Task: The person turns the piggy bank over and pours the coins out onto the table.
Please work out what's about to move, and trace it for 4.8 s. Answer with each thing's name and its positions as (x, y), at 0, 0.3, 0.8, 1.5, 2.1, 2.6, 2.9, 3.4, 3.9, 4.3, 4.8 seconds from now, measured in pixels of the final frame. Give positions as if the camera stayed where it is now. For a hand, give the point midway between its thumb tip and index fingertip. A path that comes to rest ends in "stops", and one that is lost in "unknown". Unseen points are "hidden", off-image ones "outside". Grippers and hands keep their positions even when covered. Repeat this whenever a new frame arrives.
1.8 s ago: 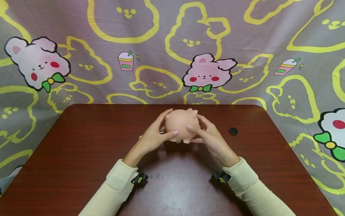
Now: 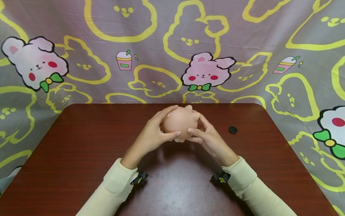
pink piggy bank: (180, 124) (179, 126) (178, 123) (176, 122) (175, 123) (170, 124) (162, 121) (151, 117) (147, 117) (152, 117) (154, 118)
left hand: (179, 120) (179, 120) (177, 122) (173, 123) (173, 125) (168, 127) (160, 124) (149, 119) (146, 118) (148, 119) (151, 119)
right hand: (189, 120) (188, 121) (185, 120) (178, 130) (178, 131) (174, 127) (166, 122) (156, 117) (152, 116) (151, 119) (152, 125)

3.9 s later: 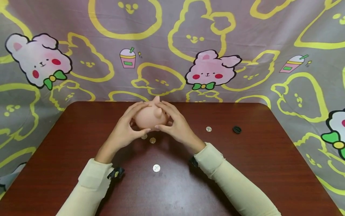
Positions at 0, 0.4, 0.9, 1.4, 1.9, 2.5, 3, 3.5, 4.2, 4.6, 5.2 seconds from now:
pink piggy bank: (150, 116) (155, 116) (157, 117) (169, 114) (171, 118) (171, 121) (177, 122) (179, 123) (179, 126) (180, 126) (176, 125)
left hand: (149, 117) (151, 117) (154, 118) (159, 114) (162, 114) (168, 122) (170, 125) (174, 122) (175, 121) (173, 118) (174, 126)
right hand: (155, 115) (155, 118) (156, 124) (177, 107) (179, 110) (174, 131) (180, 132) (184, 117) (186, 117) (188, 117) (180, 130)

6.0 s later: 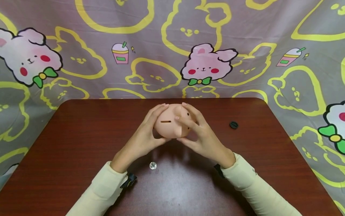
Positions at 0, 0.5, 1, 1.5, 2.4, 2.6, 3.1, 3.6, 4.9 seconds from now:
pink piggy bank: (172, 121) (178, 121) (179, 122) (176, 122) (173, 122) (173, 122) (173, 120) (168, 118) (138, 111)
left hand: (169, 123) (170, 118) (169, 117) (170, 119) (170, 124) (170, 124) (169, 122) (165, 118) (133, 108)
right hand: (177, 130) (187, 114) (189, 113) (185, 115) (178, 130) (178, 130) (179, 127) (172, 120) (144, 104)

